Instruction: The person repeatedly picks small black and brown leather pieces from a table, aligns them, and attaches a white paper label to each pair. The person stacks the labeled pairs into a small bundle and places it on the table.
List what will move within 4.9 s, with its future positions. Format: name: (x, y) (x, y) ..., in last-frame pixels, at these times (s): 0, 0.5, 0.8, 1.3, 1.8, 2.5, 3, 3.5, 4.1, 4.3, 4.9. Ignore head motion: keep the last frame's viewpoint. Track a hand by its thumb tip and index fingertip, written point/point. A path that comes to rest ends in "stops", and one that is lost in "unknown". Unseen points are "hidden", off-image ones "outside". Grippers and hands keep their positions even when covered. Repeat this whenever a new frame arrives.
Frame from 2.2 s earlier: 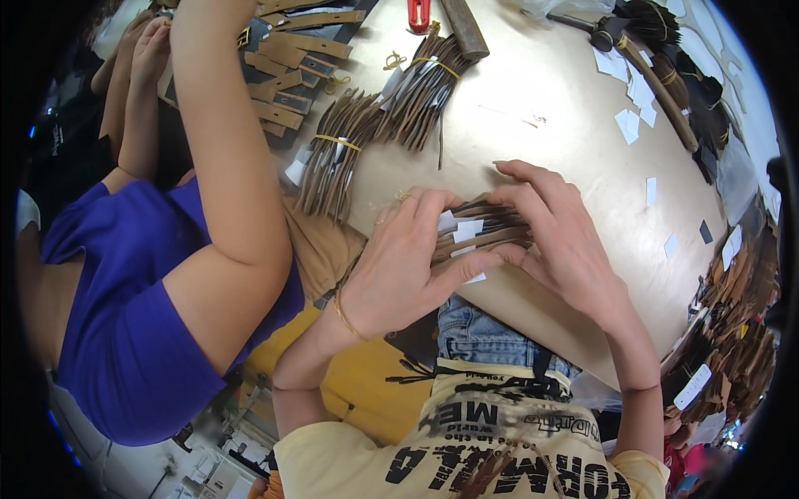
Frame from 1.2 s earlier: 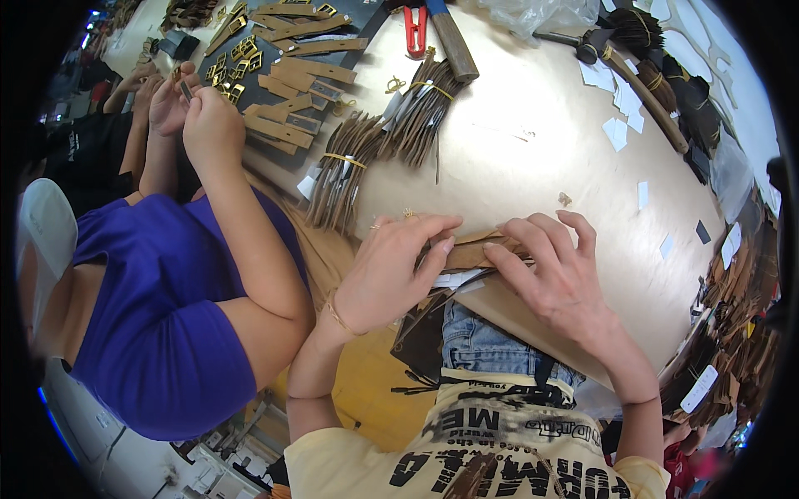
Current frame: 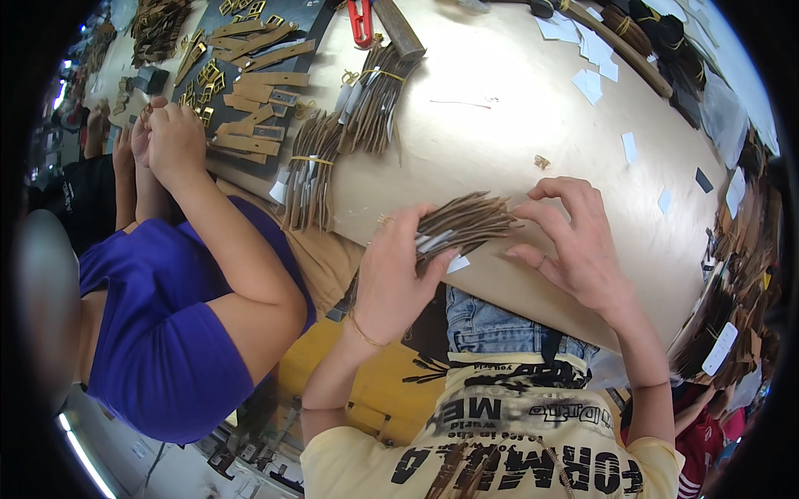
bundle of labeled brown leather strips: (447, 232) (426, 215) (425, 212) (431, 209) (425, 204) (421, 209) (422, 211) (433, 204) (462, 218) (452, 236) (512, 220)
left hand: (450, 253)/(430, 210) (425, 226)/(404, 195) (420, 223)/(398, 191) (432, 227)/(414, 185) (419, 225)/(410, 176) (435, 239)/(396, 167) (431, 238)/(383, 162) (427, 231)/(337, 171) (457, 241)/(479, 174) (486, 252)/(495, 197) (526, 216)/(528, 203)
right hand: (517, 251)/(520, 209) (480, 253)/(477, 229) (502, 264)/(489, 245) (479, 257)/(464, 247) (469, 231)/(467, 229) (451, 221)/(412, 157) (449, 211)/(412, 162) (464, 223)/(440, 170) (470, 264)/(489, 197) (471, 284)/(489, 225) (688, 284)/(688, 282)

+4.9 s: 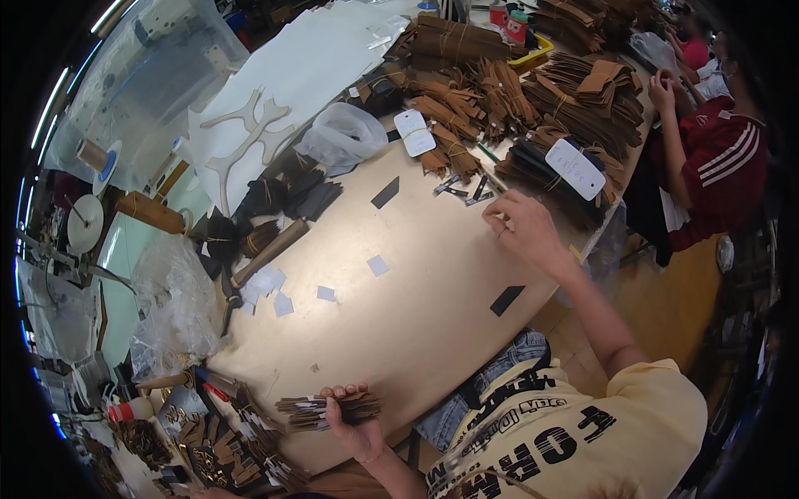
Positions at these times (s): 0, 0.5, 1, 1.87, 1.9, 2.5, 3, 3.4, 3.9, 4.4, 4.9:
bundle of labeled brown leather strips: (328, 409) (360, 400) (358, 382) (379, 362) (380, 361) (392, 349) (351, 361) (398, 348) (450, 333) (433, 315) (368, 310)
yellow rubber band: hidden hidden hidden hidden hidden hidden (419, 306) (418, 342) (414, 330) (409, 318) (380, 326)
left hand: (330, 401)/(328, 392) (368, 392)/(366, 383) (366, 371)/(370, 364) (374, 331)/(380, 328) (374, 331)/(380, 327) (374, 334)/(372, 324) (384, 351)/(373, 334) (440, 353)/(418, 330) (470, 334)/(456, 303) (436, 335)/(417, 321) (412, 325)/(382, 306)
right hand: (487, 222)/(488, 218) (453, 186)/(450, 178) (449, 186)/(450, 179) (400, 335)/(399, 330) (399, 336)/(399, 331) (429, 316)/(393, 312) (419, 348)/(385, 256) (435, 379)/(374, 303) (461, 369)/(396, 326) (406, 280)/(386, 296) (417, 330)/(373, 265)

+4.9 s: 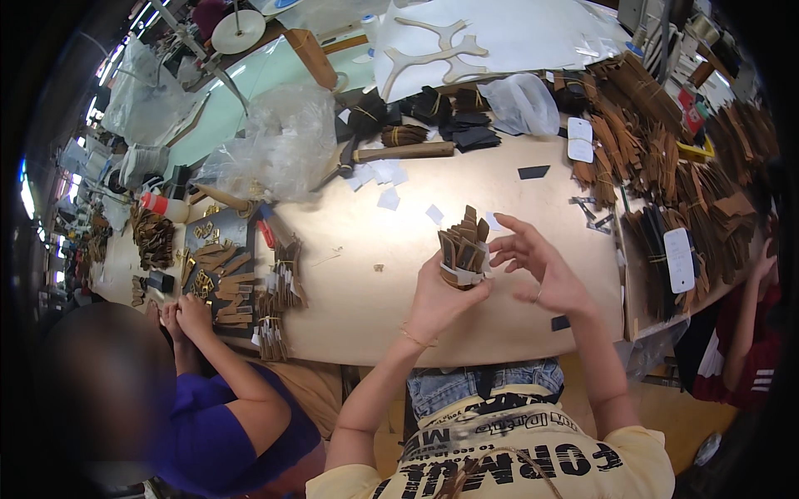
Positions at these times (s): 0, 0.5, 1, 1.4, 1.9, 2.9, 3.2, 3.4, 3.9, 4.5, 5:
bundle of labeled brown leather strips: (464, 249) (489, 284) (465, 300) (467, 296) (469, 298) (476, 290) (476, 287) (477, 295) (478, 286) (466, 295) (408, 294)
yellow rubber band: (464, 269) (485, 282) (469, 316) (469, 310) (473, 310) (473, 297) (477, 285) (475, 285) (479, 278) (466, 290) (410, 296)
left hand: (492, 286)/(477, 255) (474, 310)/(435, 240) (447, 284)/(455, 265) (484, 320)/(444, 257) (487, 322)/(446, 264) (494, 323)/(454, 264) (491, 318)/(453, 261) (488, 319)/(459, 263) (482, 313)/(460, 258) (467, 308)/(464, 266) (417, 307)/(394, 276)
right hand: (502, 289)/(499, 215) (487, 323)/(496, 281) (483, 371)/(476, 370) (500, 314)/(491, 296) (500, 306)/(491, 295) (485, 330)/(498, 322) (481, 279)/(501, 269) (478, 280)/(497, 267) (495, 276)/(512, 263) (478, 271)/(469, 244) (495, 270)/(488, 259)

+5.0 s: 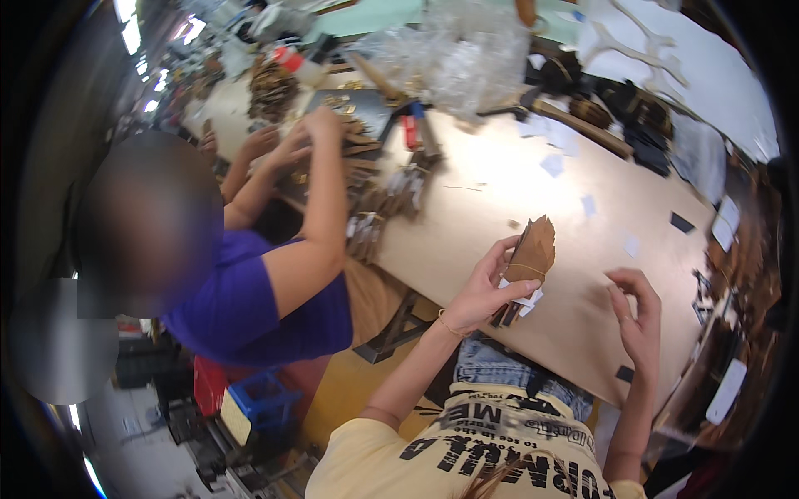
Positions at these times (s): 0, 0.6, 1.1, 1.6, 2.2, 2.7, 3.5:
bundle of labeled brown leather strips: (527, 266) (436, 195) (432, 203) stops
yellow rubber band: (527, 268) (438, 196) hidden hidden hidden hidden hidden
left hand: (529, 283)/(520, 239) (447, 211)/(411, 179) (516, 281)/(504, 254) (511, 266)/(503, 248) (513, 267)/(508, 253) stops
right hand: (612, 292)/(611, 278) (609, 305)/(609, 295) (591, 360)/(603, 351) (587, 353)/(593, 349) (590, 356)/(594, 354) stops

